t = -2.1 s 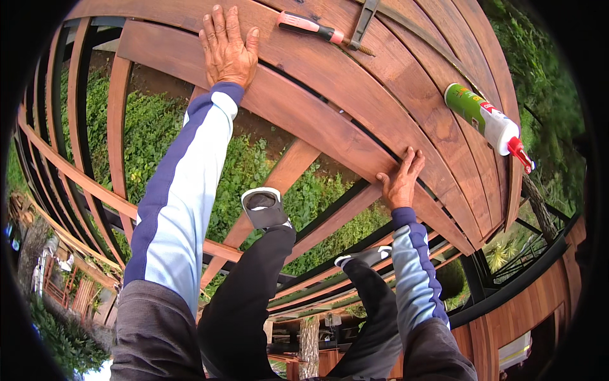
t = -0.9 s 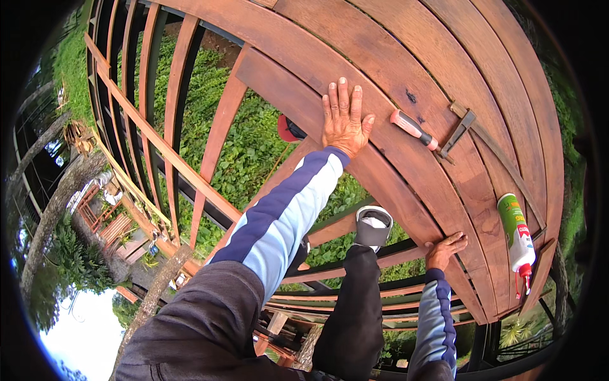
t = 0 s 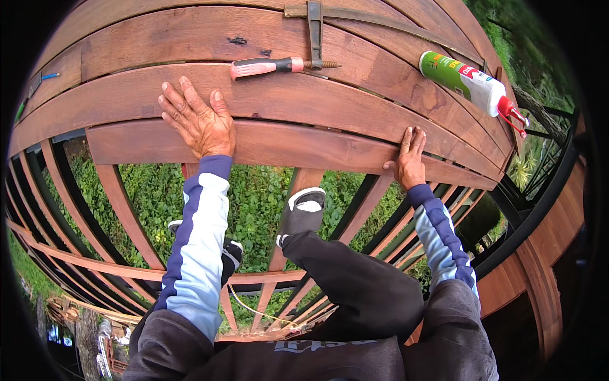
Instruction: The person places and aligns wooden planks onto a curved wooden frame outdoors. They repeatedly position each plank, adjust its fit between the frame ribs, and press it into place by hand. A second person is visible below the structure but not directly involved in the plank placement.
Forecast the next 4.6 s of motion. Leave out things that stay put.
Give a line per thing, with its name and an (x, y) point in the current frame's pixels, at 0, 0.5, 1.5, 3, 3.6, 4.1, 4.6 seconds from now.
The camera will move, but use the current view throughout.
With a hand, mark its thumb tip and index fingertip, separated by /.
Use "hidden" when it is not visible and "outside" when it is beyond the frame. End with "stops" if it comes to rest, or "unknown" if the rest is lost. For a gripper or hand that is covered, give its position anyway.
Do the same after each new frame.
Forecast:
right hand: (386, 164)/(412, 128) (385, 138)/(408, 122) (387, 140)/(397, 127) (389, 143)/(391, 128) (387, 136)/(388, 120) (385, 131)/(392, 116) (372, 137)/(388, 118)

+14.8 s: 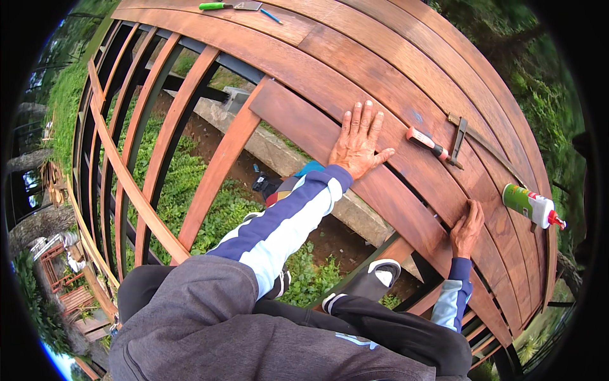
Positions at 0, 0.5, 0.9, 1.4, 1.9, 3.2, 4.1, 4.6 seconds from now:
short reddish-brown wooden plank: (411, 217) (411, 217) (411, 217) (411, 217) (411, 217) (390, 179) stops
right hand: (466, 218)/(472, 201) (465, 219)/(472, 201) (466, 219)/(472, 201) (466, 220)/(473, 201) (466, 220)/(473, 201) (419, 248)/(439, 214) (426, 252)/(444, 214) (425, 251)/(443, 215)

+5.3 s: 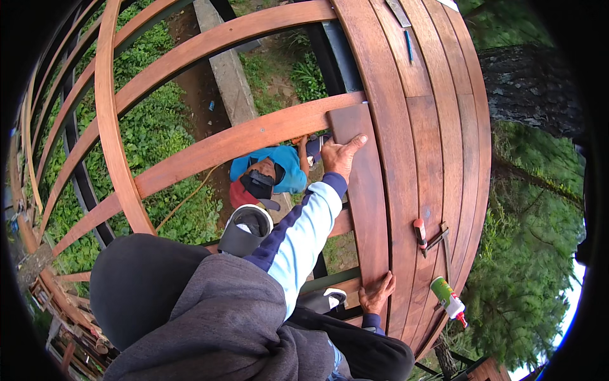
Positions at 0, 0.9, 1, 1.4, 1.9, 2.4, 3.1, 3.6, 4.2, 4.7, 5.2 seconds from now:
short reddish-brown wooden plank: (371, 229) (371, 228) (371, 229) (369, 229) (370, 230) (370, 229) (368, 228) (368, 229) (366, 235) (360, 251) (353, 245)
left hand: (366, 138)/(354, 135) (367, 139)/(354, 133) (368, 140)/(352, 131) (365, 140)/(355, 137) (366, 140)/(355, 136) (364, 142)/(352, 138) (364, 141)/(352, 135) (364, 142)/(352, 136) (362, 140)/(347, 131) (353, 127)/(339, 122) (347, 119)/(334, 121)
right hand: (363, 290)/(391, 272) (364, 291)/(391, 273) (364, 290)/(391, 273) (364, 290)/(390, 272) (364, 290)/(391, 273) (364, 291)/(391, 273) (364, 291)/(390, 273) (363, 291)/(390, 273) (362, 290)/(389, 272) (355, 293)/(376, 293) (359, 301)/(349, 302)

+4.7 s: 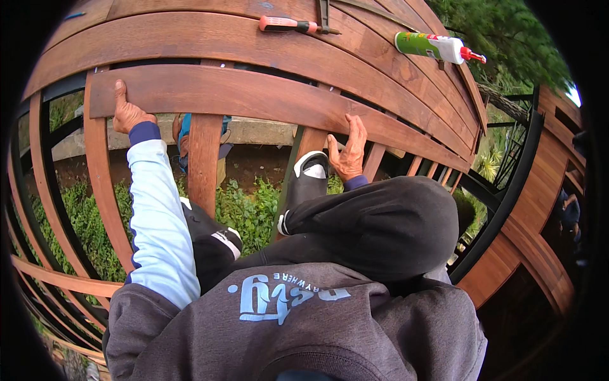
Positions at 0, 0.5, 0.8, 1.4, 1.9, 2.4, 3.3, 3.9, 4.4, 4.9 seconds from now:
short reddish-brown wooden plank: (290, 102) (286, 103) (262, 99) (215, 99) (202, 106) (213, 101) (223, 88) stops
left hand: (123, 80)/(122, 89) (117, 83)/(125, 89) (125, 81)/(126, 88) (130, 80)/(130, 83) (129, 76)/(133, 76) (130, 72)/(154, 90) (166, 99)/(187, 95) (164, 102)/(193, 96) (164, 101)/(191, 96) (161, 98)/(190, 97)
right hand: (332, 139)/(350, 117) (354, 136)/(349, 146) (321, 57)/(318, 56) (126, 66)/(109, 46) (124, 67)/(109, 42) (143, 84)/(116, 44) unknown

